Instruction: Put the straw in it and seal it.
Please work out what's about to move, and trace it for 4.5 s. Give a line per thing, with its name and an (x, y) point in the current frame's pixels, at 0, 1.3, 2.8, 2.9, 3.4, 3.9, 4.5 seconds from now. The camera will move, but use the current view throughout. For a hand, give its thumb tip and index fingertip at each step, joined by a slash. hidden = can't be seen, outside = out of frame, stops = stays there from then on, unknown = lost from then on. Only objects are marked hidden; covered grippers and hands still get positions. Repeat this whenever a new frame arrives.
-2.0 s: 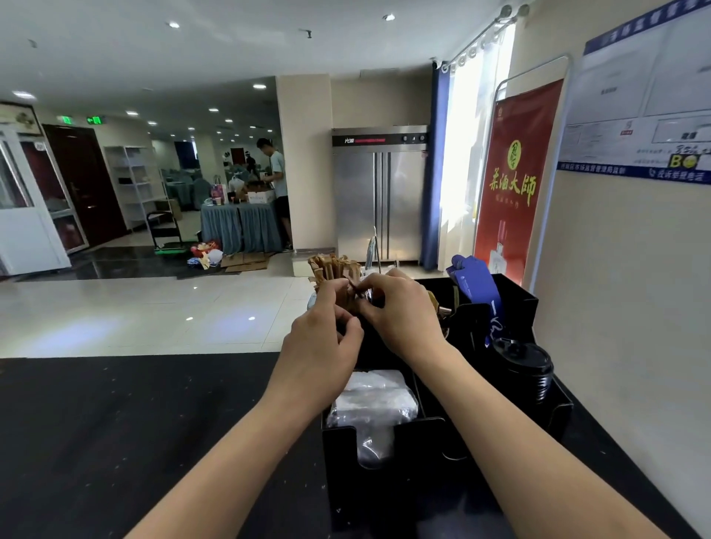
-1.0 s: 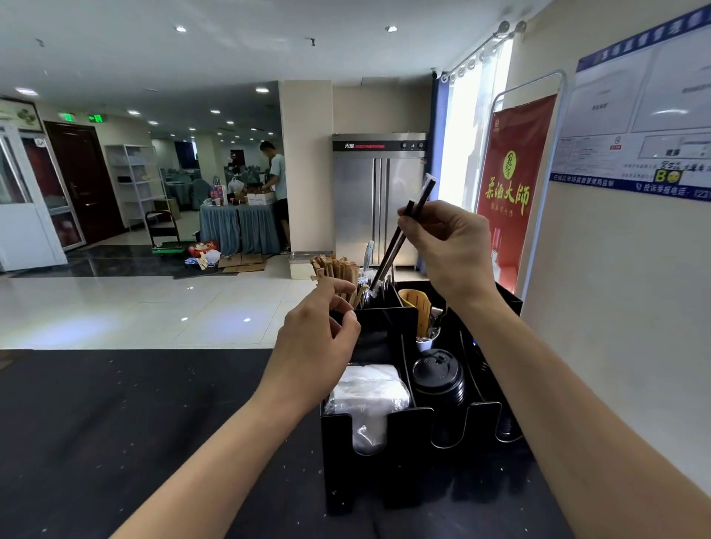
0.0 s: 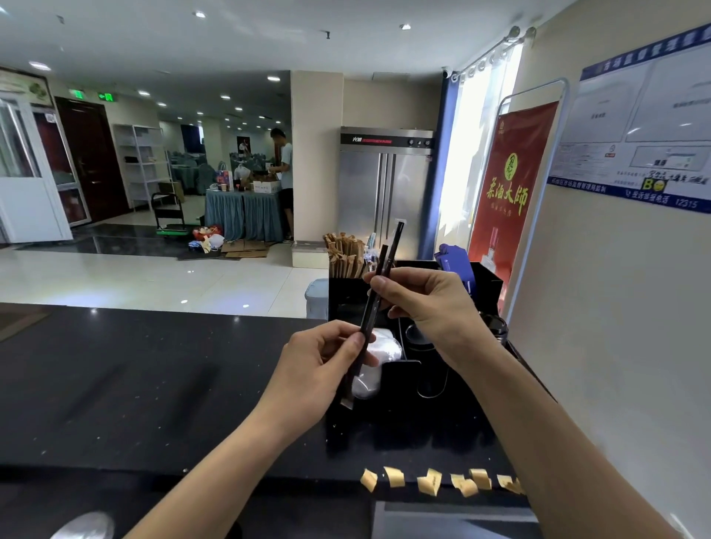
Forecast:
wrapped black straws: (371, 311) (344, 476) outside outside hidden hidden hidden
left hand: (360, 339)/(372, 338) (308, 517)/(321, 517) outside outside outside outside outside
right hand: (376, 287)/(371, 280) (351, 459)/(344, 445) outside outside outside outside outside

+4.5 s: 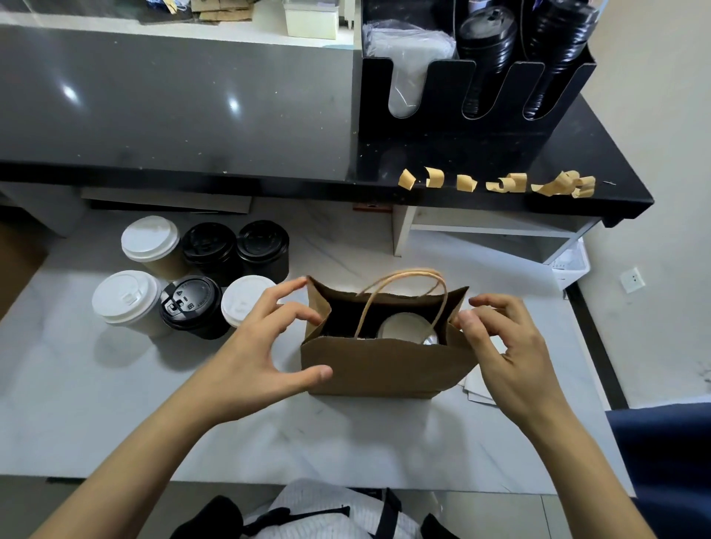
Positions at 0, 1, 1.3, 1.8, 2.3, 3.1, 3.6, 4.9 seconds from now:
brown paper bag with handles: (384, 347) (377, 349) (376, 348) (375, 345) (372, 343) (367, 343) (365, 342) (366, 350)
tan sealing sticker: (407, 179) (407, 179) (407, 179) (407, 179) (407, 179) (396, 187) (394, 173) (475, 217)
left hand: (329, 376)/(323, 334) (318, 328)/(325, 310) (317, 328)/(325, 317) (320, 321)/(325, 308) (317, 321)/(323, 314) stops
right hand: (470, 313)/(451, 327) (442, 350)/(451, 338) (446, 341)/(451, 333) (451, 335)/(450, 317) (445, 281)/(440, 271) (404, 189)/(409, 179) (403, 174)/(397, 178) (481, 238)/(485, 215)

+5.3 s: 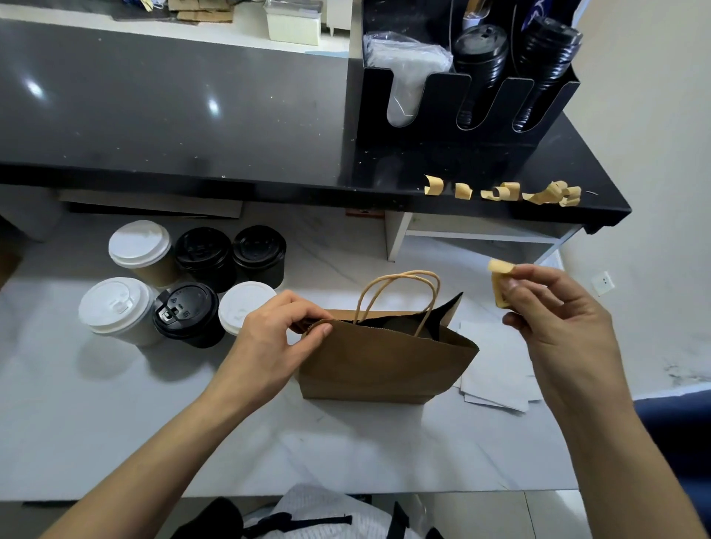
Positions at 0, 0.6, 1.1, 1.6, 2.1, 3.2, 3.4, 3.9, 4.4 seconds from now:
tan sealing sticker: (501, 281) (349, 358) (337, 340) (339, 344) (339, 339) (344, 348) (344, 348) (341, 345) (326, 334)
left hand: (326, 328)/(331, 321) (326, 330)/(330, 321) (329, 342)/(331, 330) (324, 345)/(332, 333) (323, 343)/(312, 342) (343, 335)/(339, 332) (340, 333)/(338, 332) (337, 334)/(336, 330) (320, 321)/(325, 317)
right hand: (503, 285)/(505, 277) (355, 355)/(375, 358) (345, 336)/(364, 361) (346, 337)/(361, 360) (344, 334)/(360, 360) (351, 359)/(371, 385) (351, 362)/(373, 388) (354, 361)/(375, 385) (393, 349)/(409, 369)

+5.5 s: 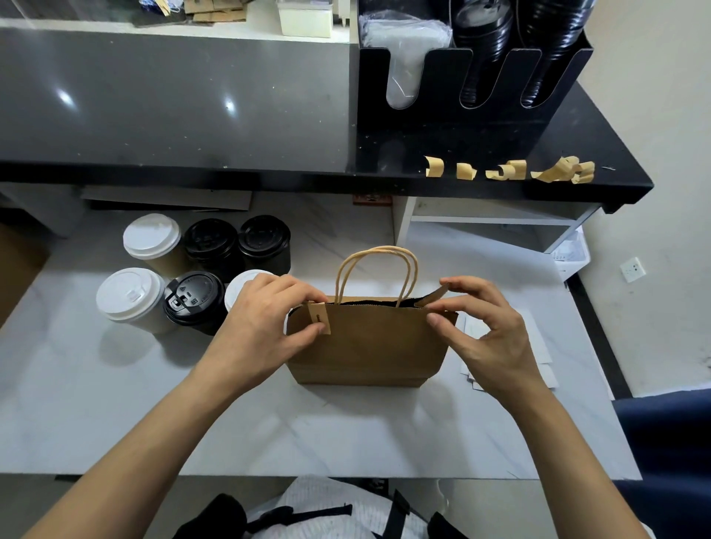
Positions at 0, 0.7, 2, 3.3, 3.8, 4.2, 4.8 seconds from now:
tan sealing sticker: (434, 167) (434, 167) (434, 167) (445, 128) (423, 244) (429, 285) (428, 295)
left hand: (322, 326)/(324, 303) (369, 332)/(370, 314) (416, 310)/(417, 304) (417, 309)/(417, 303) (417, 311)/(414, 307) stops
right hand: (432, 321)/(430, 312) (435, 319)/(442, 307) (434, 298)/(435, 299) (444, 135)/(446, 135) (424, 250)/(424, 249) (425, 290)/(434, 297) (425, 305)/(437, 311)

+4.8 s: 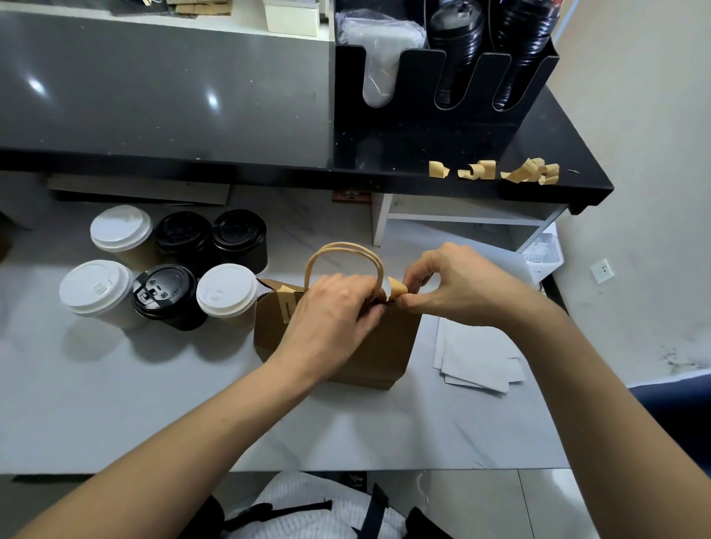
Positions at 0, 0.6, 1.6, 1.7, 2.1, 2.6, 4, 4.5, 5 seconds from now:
tan sealing sticker: (397, 289) (399, 307) (399, 309) (400, 309) (401, 312) (401, 313) (397, 321) stops
left hand: (383, 305)/(381, 297) (386, 305)/(391, 298) (399, 309)/(391, 300) (400, 306)/(393, 300) (398, 301)/(397, 301) (399, 305)/(399, 293) (353, 331)/(361, 287) (263, 322)/(260, 302) (253, 340)/(250, 305)
right hand: (394, 299)/(406, 305) (403, 321)/(403, 314) (409, 339)/(401, 339) (409, 339)/(401, 339) (410, 337)/(402, 336) (409, 338)/(402, 337) (398, 309)/(396, 308) (422, 321)/(429, 295) (377, 370)/(397, 337)

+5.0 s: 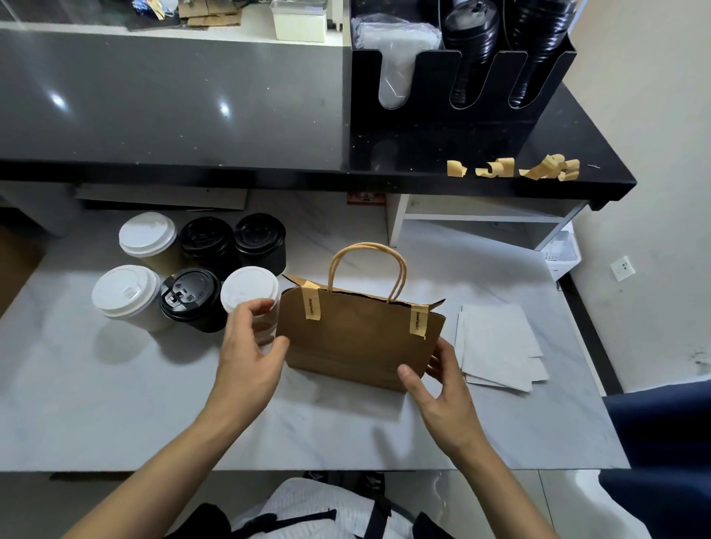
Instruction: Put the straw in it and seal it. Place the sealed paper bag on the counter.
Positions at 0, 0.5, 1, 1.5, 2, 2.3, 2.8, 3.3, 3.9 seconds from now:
brown paper bag with handles: (359, 338) (362, 333) (363, 296) (343, 288) (283, 323) (192, 378) outside outside outside
tan sealing sticker: (311, 302) (315, 298) (316, 244) (275, 234) (179, 279) (50, 351) outside outside outside
tan sealing sticker: (419, 320) (423, 308) (419, 240) (383, 211) (309, 216) (212, 250) outside outside outside
left hand: (279, 338)/(276, 305) (296, 342)/(298, 305) (292, 329)/(285, 297) (277, 344)/(243, 293) (229, 407)/(162, 361) (132, 495)/(44, 452) outside outside outside
right hand: (401, 367)/(419, 334) (401, 362)/(420, 328) (404, 321)/(431, 284) (390, 305)/(421, 246) (345, 321)/(360, 246) (258, 365)/(270, 278) outside outside outside

